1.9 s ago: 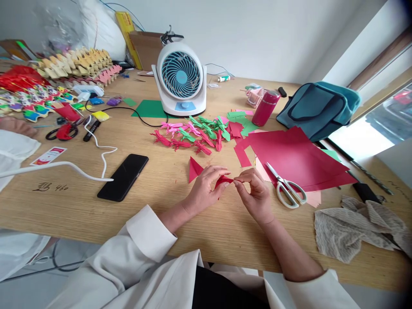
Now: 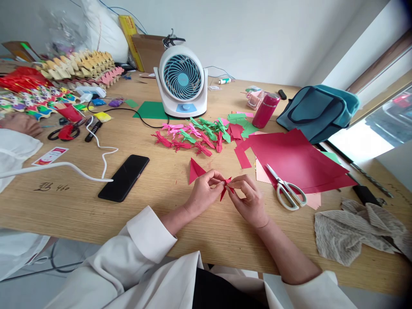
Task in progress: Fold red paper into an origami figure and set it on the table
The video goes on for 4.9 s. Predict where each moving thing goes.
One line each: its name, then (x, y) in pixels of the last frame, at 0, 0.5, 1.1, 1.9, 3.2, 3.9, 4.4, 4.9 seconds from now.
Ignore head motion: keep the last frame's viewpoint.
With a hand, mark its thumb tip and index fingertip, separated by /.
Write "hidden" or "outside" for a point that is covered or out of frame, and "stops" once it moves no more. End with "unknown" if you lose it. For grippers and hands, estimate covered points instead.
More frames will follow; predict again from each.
small folded red origami paper: (227, 185) (224, 185) (228, 188) (231, 188) (233, 188) (234, 188) stops

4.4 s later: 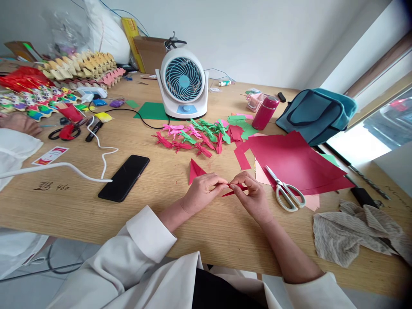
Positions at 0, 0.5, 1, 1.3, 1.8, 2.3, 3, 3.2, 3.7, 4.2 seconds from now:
small folded red origami paper: (235, 189) (236, 189) (237, 187) (236, 186) (234, 188) (230, 178) (229, 178) (226, 183) stops
right hand: (232, 184)/(231, 187) (231, 186)/(232, 189) (233, 183)/(233, 188) (235, 180)/(236, 186) (230, 185)/(231, 189) (240, 176)/(235, 170) (226, 187)/(229, 191) (222, 190)/(224, 195) (221, 192)/(226, 199) (220, 193)/(224, 200)

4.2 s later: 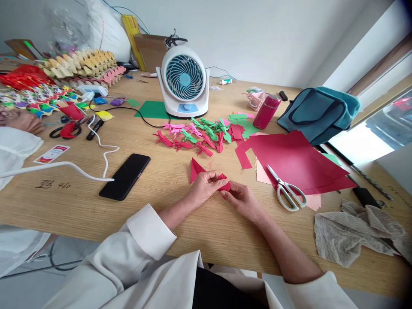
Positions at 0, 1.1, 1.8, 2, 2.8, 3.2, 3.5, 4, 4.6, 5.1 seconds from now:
left hand: (229, 182)/(223, 184) (225, 175)/(219, 178) (227, 178)/(222, 181) (228, 178)/(222, 182) (229, 180)/(222, 182) (230, 180)/(225, 182) (225, 174)/(217, 185) (228, 178)/(227, 179) (229, 178)/(225, 177) (224, 176)/(224, 178)
right hand: (221, 192)/(225, 199) (221, 191)/(230, 201) (219, 194)/(232, 203) (219, 194)/(232, 202) (220, 195)/(233, 202) (224, 187)/(233, 197) (223, 188)/(233, 198) (223, 188)/(232, 197) (232, 183)/(236, 172) (231, 182)/(232, 182)

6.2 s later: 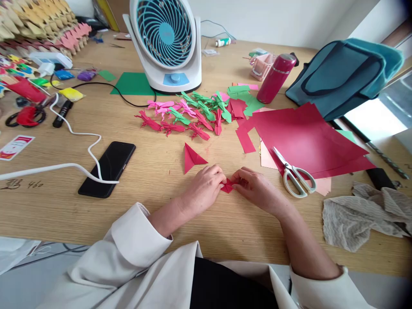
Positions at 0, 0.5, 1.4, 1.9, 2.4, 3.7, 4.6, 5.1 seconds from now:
left hand: (222, 182)/(225, 187) (224, 185)/(229, 188) (226, 186)/(229, 190) (227, 187)/(228, 192) (229, 191)/(232, 191) (225, 193)/(233, 190) (221, 197)/(235, 190) (223, 199)/(237, 193)
right hand: (237, 185)/(232, 187) (236, 184)/(234, 188) (239, 187)/(236, 190) (240, 189)/(237, 191) (242, 191)/(237, 191) (249, 198)/(235, 190) (253, 201)/(238, 193) (253, 198)/(239, 191)

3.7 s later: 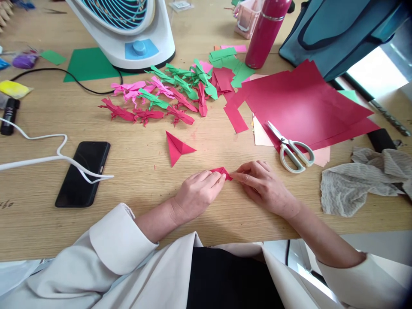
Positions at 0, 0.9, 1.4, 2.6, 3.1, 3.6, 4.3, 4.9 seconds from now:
small folded red origami paper: (221, 173) (221, 173) (221, 172) (223, 175) (224, 175) (227, 177) stops
left hand: (218, 182)/(226, 177) (214, 186)/(228, 177) (216, 188)/(230, 179) (220, 192)/(227, 177) (217, 180)/(225, 178) (224, 175)/(225, 179) stops
right hand: (244, 182)/(228, 176) (248, 185)/(232, 179) (248, 182)/(233, 177) (235, 181)/(229, 182) (233, 179)/(229, 180) (232, 177)/(232, 181) (234, 176)/(233, 179) (244, 187)/(230, 182)

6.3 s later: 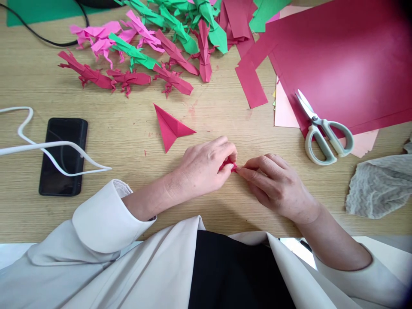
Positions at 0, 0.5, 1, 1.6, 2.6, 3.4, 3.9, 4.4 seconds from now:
small folded red origami paper: (233, 167) (232, 168) (232, 169) (230, 169) (233, 171) (220, 184) (221, 167) (222, 155)
left hand: (225, 163)/(230, 164) (228, 163)/(230, 163) (224, 163)/(230, 164) (225, 161)/(230, 164) (229, 166)/(230, 166) (224, 174)/(227, 177) (225, 151)/(226, 154) (218, 141)/(215, 134)
right hand: (249, 179)/(236, 175) (249, 179)/(237, 174) (256, 181)/(240, 178) (241, 173)/(239, 172) (249, 166)/(244, 169) (254, 163)/(249, 166) (230, 172)/(229, 161) (217, 153)/(225, 156)

